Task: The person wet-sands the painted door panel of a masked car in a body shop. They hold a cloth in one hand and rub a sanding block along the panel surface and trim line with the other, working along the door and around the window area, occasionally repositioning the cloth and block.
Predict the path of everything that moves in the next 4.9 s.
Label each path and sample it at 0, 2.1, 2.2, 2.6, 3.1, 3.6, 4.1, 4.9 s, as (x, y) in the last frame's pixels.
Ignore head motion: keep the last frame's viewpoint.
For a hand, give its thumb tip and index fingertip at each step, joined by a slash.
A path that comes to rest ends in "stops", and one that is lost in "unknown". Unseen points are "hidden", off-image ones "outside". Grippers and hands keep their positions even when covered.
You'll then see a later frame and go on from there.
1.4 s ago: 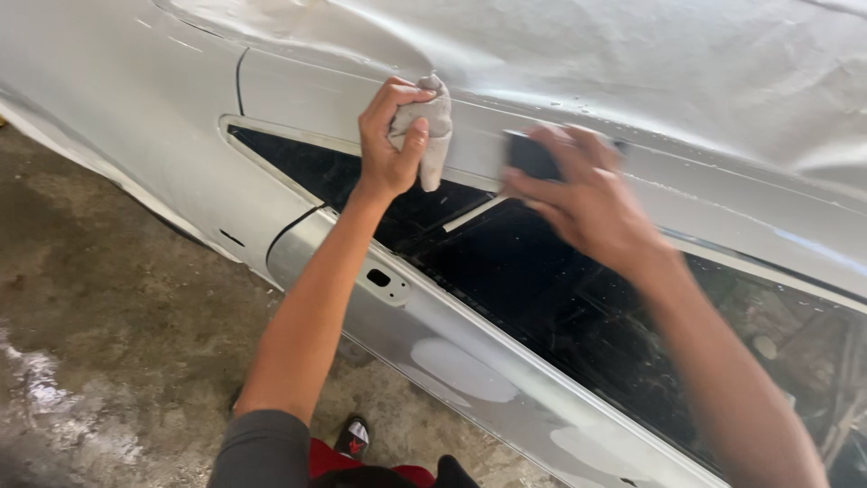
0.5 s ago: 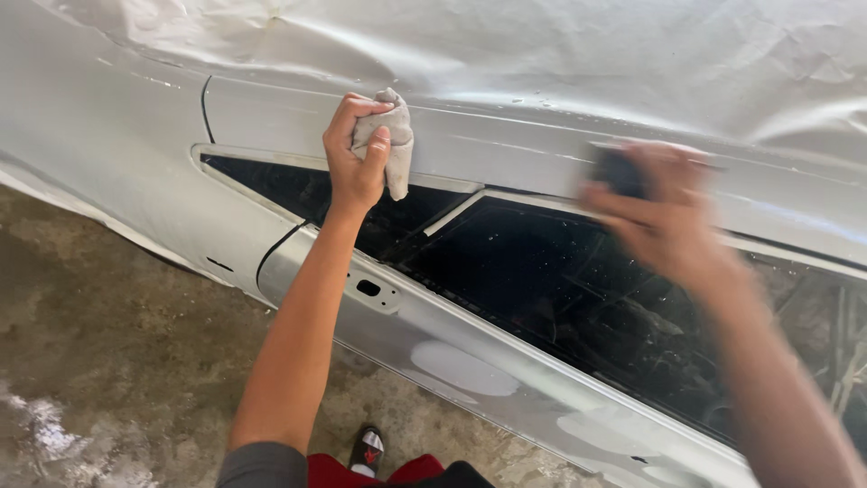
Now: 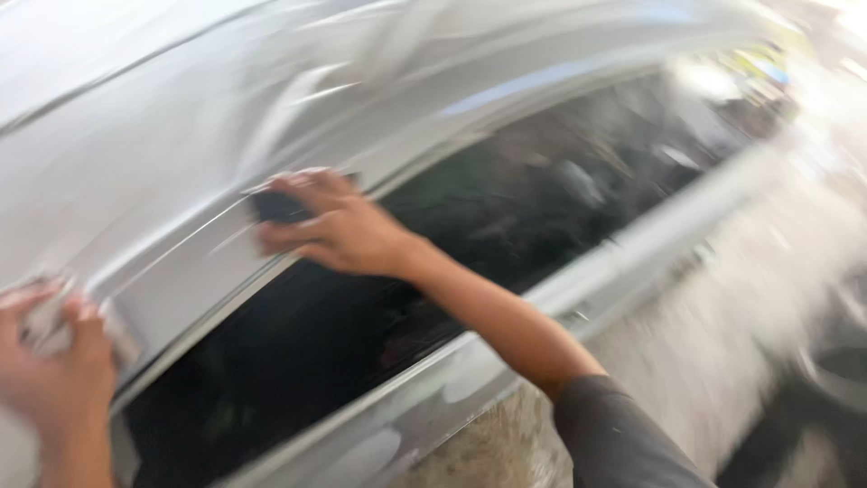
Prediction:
light grey cloth: (70, 325) outside outside outside outside outside outside outside
black sanding block with sandpaper: (298, 203) (112, 353) (218, 249) (42, 375) (72, 342) (200, 246) (347, 148) (102, 334)
left hand: (81, 311)/(67, 303) outside outside outside outside outside outside outside
right hand: (303, 255)/(267, 234) (137, 388)/(114, 353) (228, 301)/(194, 287) (118, 393)/(52, 413) (144, 368)/(83, 382) (233, 287)/(187, 294) (329, 194)/(299, 169) (166, 344)/(105, 373)

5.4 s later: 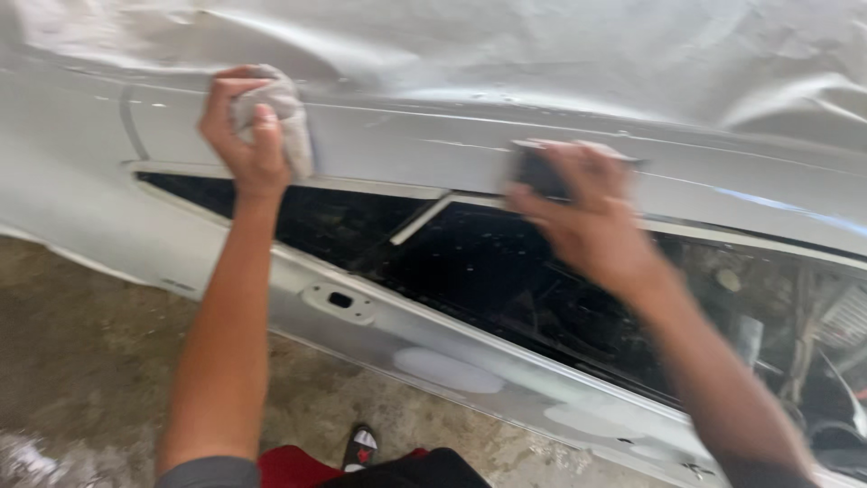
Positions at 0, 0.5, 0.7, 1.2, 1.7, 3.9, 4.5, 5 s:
light grey cloth: (278, 117) (196, 121) (199, 128) (139, 114) (139, 122) hidden (309, 144) (293, 139)
black sanding block with sandpaper: (566, 172) (653, 205) (385, 167) (464, 171) (469, 183) (661, 185) (821, 257) (817, 250)
left hand: (268, 111)/(264, 89) (185, 114)/(192, 93) (177, 126)/(191, 105) (111, 110)/(125, 91) (107, 120)/(135, 102) unknown
right hand: (536, 222)/(507, 200) (603, 231)/(579, 208) (390, 212)/(358, 195) (437, 208)/(411, 192) (445, 207)/(419, 185) (613, 164)/(673, 146) (806, 213)/(798, 207) (832, 218)/(814, 203)

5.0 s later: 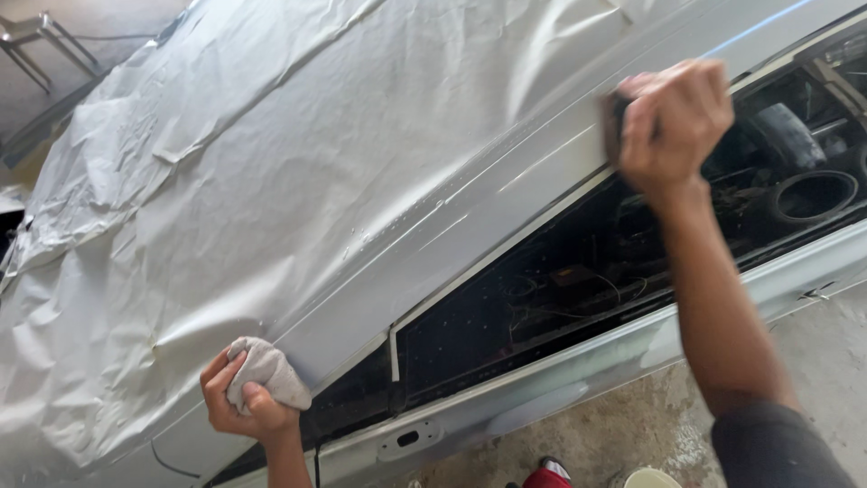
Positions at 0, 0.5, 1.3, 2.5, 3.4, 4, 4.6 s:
light grey cloth: (267, 374) (275, 372) (284, 369) (490, 326) (450, 356) (446, 370) (415, 288)
black sanding block with sandpaper: (650, 122) (575, 151) (597, 145) (529, 245) (520, 304) (526, 279) (473, 223)
left hand: (253, 381)/(244, 356) (265, 380)/(256, 353) (276, 374)/(269, 348) (517, 292)/(491, 273) (509, 334)/(483, 310) (483, 313)/(467, 300) (426, 239)/(420, 238)
right hand: (633, 98)/(616, 92) (525, 143)/(538, 147) (551, 192)/(580, 101) (522, 248)/(567, 167) (529, 369)/(507, 269) (547, 342)/(524, 239) (456, 234)/(474, 194)

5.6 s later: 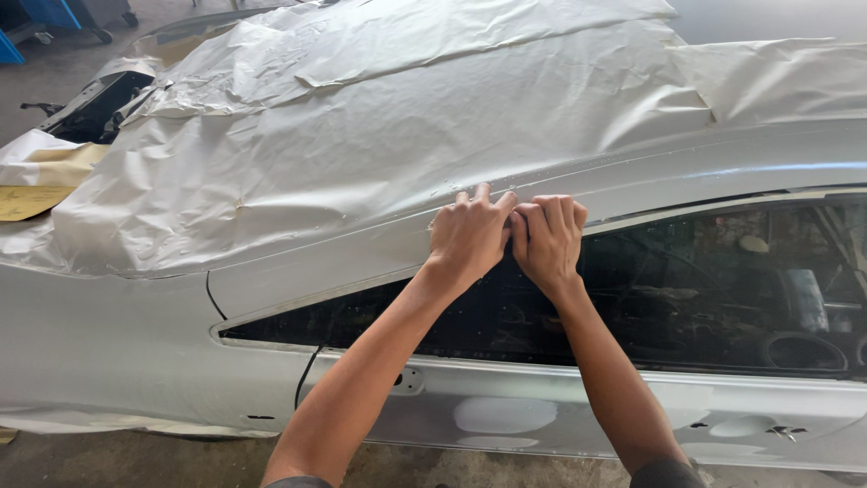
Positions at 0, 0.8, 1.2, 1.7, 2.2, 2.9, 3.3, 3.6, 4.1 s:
light grey cloth: (438, 228) (365, 256) (348, 250) (307, 262) (312, 268) hidden hidden hidden (289, 270)
black sanding block with sandpaper: (522, 221) (703, 188) (530, 231) (440, 279) (420, 270) (747, 161) (842, 157) (749, 181) (664, 198)
left hand: (501, 230)/(507, 202) (397, 242)/(380, 229) (367, 227)/(355, 218) (308, 246)/(310, 240) (313, 258)/(314, 249) (572, 197)/(566, 183) (767, 181)/(773, 144) (580, 210)/(573, 196) (288, 253)/(281, 259)
right hand: (511, 211)/(517, 206) (716, 165)/(710, 175) (523, 236)/(536, 252) (441, 266)/(449, 268) (413, 253)/(431, 265) (768, 133)/(768, 154) outside (758, 156)/(761, 170) (653, 182)/(655, 187)

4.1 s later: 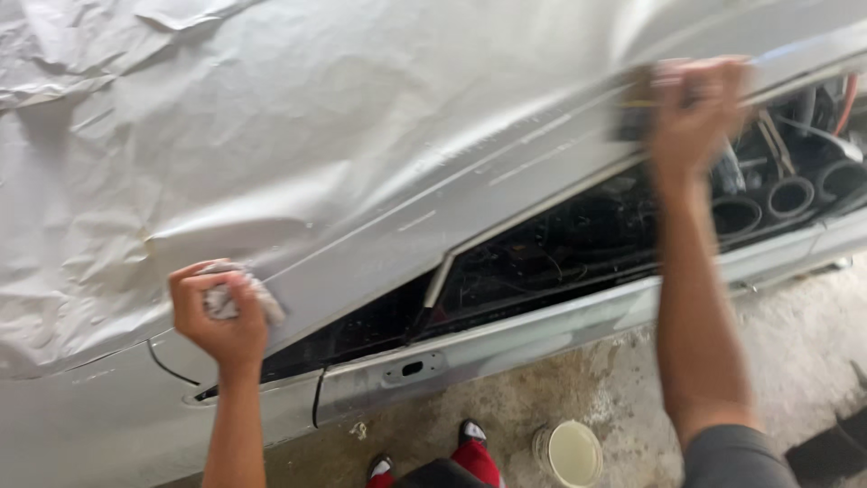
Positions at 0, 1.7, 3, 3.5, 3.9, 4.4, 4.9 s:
light grey cloth: (244, 294) (210, 310) (185, 308) (261, 279) (257, 291) (268, 293) (251, 318)
black sanding block with sandpaper: (664, 100) (697, 95) (672, 99) (736, 63) (472, 188) (418, 211) (391, 236)
left hand: (234, 275)/(228, 284) (203, 300)/(201, 303) (172, 305)/(170, 302) (255, 275)/(250, 272) (253, 279)/(248, 277) (259, 286)/(251, 283) (247, 312)/(246, 310)
right hand: (651, 82)/(650, 88) (680, 60)/(681, 89) (637, 71)/(641, 90) (732, 11)/(727, 45) (467, 165)/(469, 170) (418, 176)/(432, 166) (391, 198)/(406, 199)

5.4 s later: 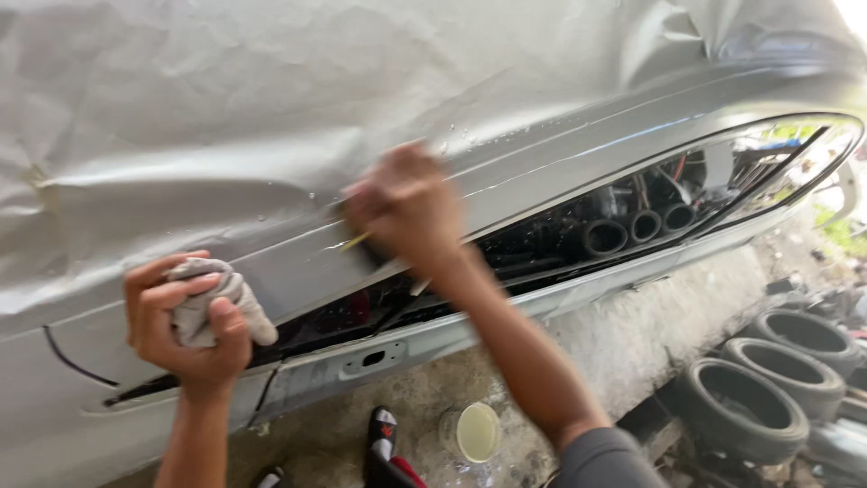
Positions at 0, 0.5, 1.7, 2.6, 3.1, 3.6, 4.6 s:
light grey cloth: (217, 304) (216, 312) (218, 315) (197, 324) (172, 334) (183, 323) (205, 301)
black sanding block with sandpaper: (386, 217) (521, 142) (470, 180) (610, 115) (554, 144) (437, 200) (461, 178)
left hand: (222, 294)/(208, 285) (221, 304)/(206, 290) (228, 304)/(211, 289) (202, 319)/(179, 302) (190, 322)/(166, 305) unknown
right hand: (380, 186)/(397, 196) (505, 111)/(517, 136) (459, 156)/(471, 169) (575, 93)/(587, 108) (544, 120)/(553, 134) (448, 165)/(459, 163) (448, 154)/(457, 157)

